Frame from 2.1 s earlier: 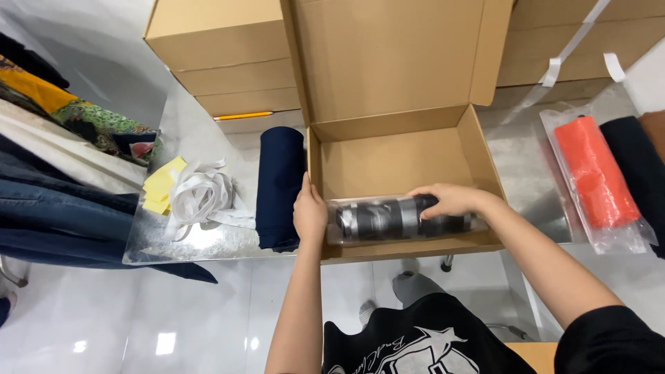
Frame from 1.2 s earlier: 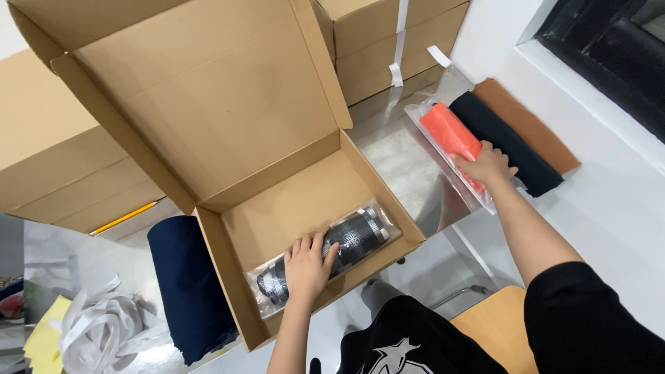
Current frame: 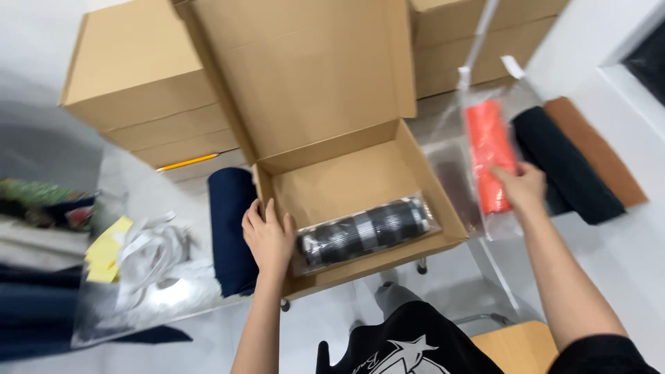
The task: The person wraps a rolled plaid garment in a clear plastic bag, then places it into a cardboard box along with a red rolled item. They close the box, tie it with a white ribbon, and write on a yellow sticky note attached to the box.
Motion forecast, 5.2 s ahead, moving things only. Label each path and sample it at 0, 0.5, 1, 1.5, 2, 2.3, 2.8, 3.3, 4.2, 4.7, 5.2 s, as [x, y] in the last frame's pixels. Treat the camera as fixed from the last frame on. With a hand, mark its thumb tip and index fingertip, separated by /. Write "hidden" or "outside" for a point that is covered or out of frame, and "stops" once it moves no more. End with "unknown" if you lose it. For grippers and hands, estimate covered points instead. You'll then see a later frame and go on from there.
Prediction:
red rolled item in clear bag: [492, 156] [352, 179] [339, 188] [333, 182] [333, 182] [333, 182] hidden hidden hidden hidden hidden
cardboard box with hinged lid: [351, 192] [351, 192] [351, 192] [351, 192] [356, 192] [355, 180] [370, 185] [358, 192] [354, 190] [357, 200] [367, 211]
left hand: [286, 217]/[272, 201] [270, 228]/[263, 214] [269, 230]/[261, 216] [270, 228]/[263, 214] [270, 227]/[263, 214] [269, 211]/[262, 197] [249, 209]/[257, 200] [270, 217]/[261, 205] [283, 236]/[269, 225] [280, 249]/[271, 238] [261, 252]/[271, 248]
right hand: [487, 165]/[502, 168] [372, 189]/[371, 168] [355, 194]/[350, 172] [407, 69]/[404, 61] [408, 91]/[412, 76] [435, 113]/[431, 101] [491, 202]/[481, 192] [478, 234]/[475, 216] [446, 186]/[449, 181] [440, 204]/[442, 199] [461, 221]/[464, 210]

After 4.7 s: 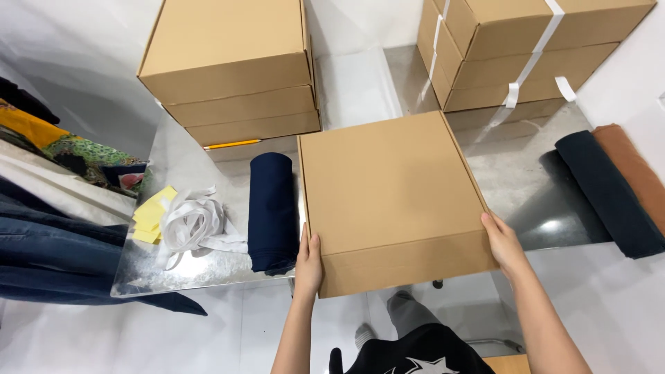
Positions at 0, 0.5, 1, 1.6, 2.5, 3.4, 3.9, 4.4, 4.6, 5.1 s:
cardboard box with hinged lid: [393, 197] [401, 208] [418, 161] [405, 119] [394, 129] [387, 187] stops
white ribbon: [192, 221] [192, 221] [192, 221] [192, 221] [192, 221] [192, 221] [192, 221] [182, 223] [163, 220] [128, 242]
left hand: [314, 233]/[305, 222] [300, 231]/[306, 230] [240, 175]/[279, 155] [249, 128]/[272, 106] [280, 134]/[279, 129] [281, 244]/[288, 238] [207, 241]/[208, 235] [200, 234]/[196, 224] [168, 229]/[160, 218] [93, 245]/[83, 232]
right hand: [478, 210]/[479, 207] [498, 231]/[500, 222] [575, 120]/[531, 108] [580, 74]/[528, 59] [520, 100]/[520, 87] [416, 217]/[423, 201] [340, 221]/[341, 206] stops

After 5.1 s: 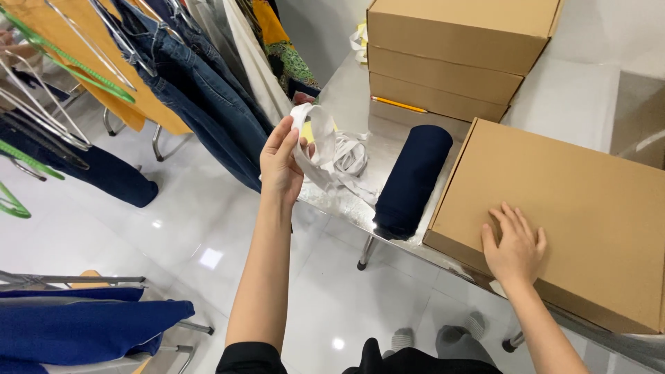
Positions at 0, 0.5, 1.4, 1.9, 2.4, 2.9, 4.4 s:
white ribbon: [312, 143] [339, 246] [494, 344] [491, 328] [610, 348] [627, 368] outside
left hand: [297, 133]/[292, 120] [322, 239]/[318, 210] [446, 335]/[450, 345] [378, 280]/[382, 286] [473, 315]/[468, 300] outside/[573, 373] outside/[559, 370]
right hand: [487, 226]/[491, 212] [347, 245]/[337, 243] outside/[531, 351] outside outside/[609, 343] outside/[639, 340] outside

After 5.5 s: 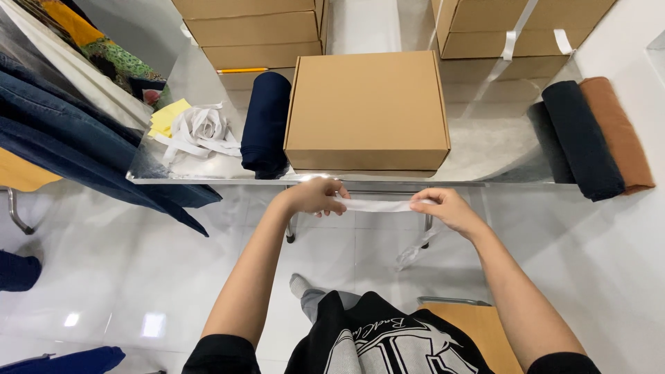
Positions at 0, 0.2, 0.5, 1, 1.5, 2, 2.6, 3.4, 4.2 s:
white ribbon: [376, 206] [386, 201] [381, 165] [405, 169] [415, 176] [404, 224] [399, 196] [399, 185] [369, 139]
left hand: [342, 212]/[345, 204] [364, 199]/[363, 202] [371, 151]/[376, 155] [374, 184]/[371, 189] [352, 168]/[328, 185] [344, 186]/[342, 183] [332, 195]/[326, 203] [333, 181]/[326, 191] [296, 137]/[291, 141]
right hand: [411, 207]/[409, 199] [410, 204]/[408, 200] [395, 202]/[395, 202] [443, 170]/[441, 172] [484, 167]/[488, 177] [455, 199]/[445, 201] [463, 194]/[463, 197] [463, 177]/[467, 184] [438, 134]/[441, 143]

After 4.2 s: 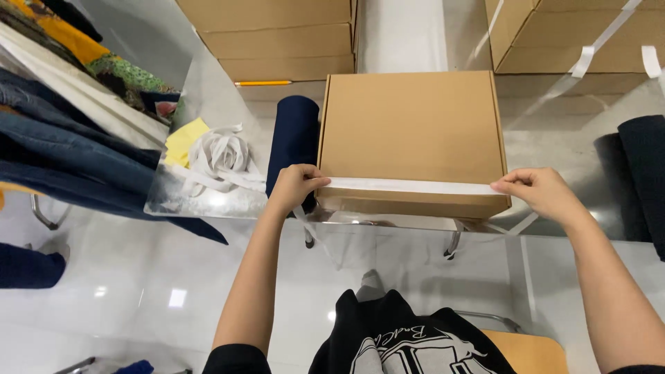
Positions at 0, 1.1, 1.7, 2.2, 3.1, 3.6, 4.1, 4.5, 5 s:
cardboard box with hinged lid: [412, 140] [412, 140] [412, 140] [441, 142] [462, 157] [517, 150] [498, 106] stops
white ribbon: [412, 187] [443, 131] [440, 133] [437, 141] [450, 145] [577, 212] [583, 182] [562, 191] [484, 206]
left hand: [328, 181]/[322, 186] [356, 137]/[350, 146] [350, 137]/[349, 145] [349, 144]/[348, 155] [351, 147]/[346, 157] [361, 126]/[364, 126] [352, 130]/[360, 124] [352, 142]/[354, 146] [395, 173]/[400, 168]
right hand: [495, 185]/[497, 195] [534, 117]/[540, 126] [533, 124]/[535, 132] [530, 135]/[523, 140] [553, 161]/[539, 157] [598, 174]/[597, 167] [583, 158]/[590, 163] [583, 170]/[577, 183] [505, 184]/[497, 180]

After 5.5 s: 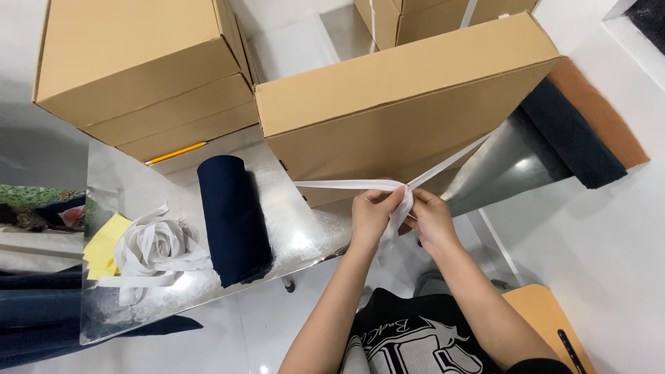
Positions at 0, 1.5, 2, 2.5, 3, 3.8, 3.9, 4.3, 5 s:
white ribbon: [400, 191] [406, 184] [396, 198] [391, 202] [398, 187] [401, 169] [404, 156] [396, 124] [400, 148]
left hand: [408, 188]/[403, 188] [404, 196]/[404, 187] [397, 188]/[398, 187] [398, 188]/[399, 189] [393, 196]/[390, 192] [395, 132]/[399, 134] [407, 58]/[412, 62] outside [400, 172]/[384, 156]
right hand: [402, 192]/[401, 193] [429, 187]/[420, 183] [430, 209]/[425, 212] [440, 218]/[437, 226] [432, 189]/[431, 193] [409, 179]/[414, 183] [408, 179]/[414, 181] [408, 173]/[407, 180] [408, 180]/[412, 180]

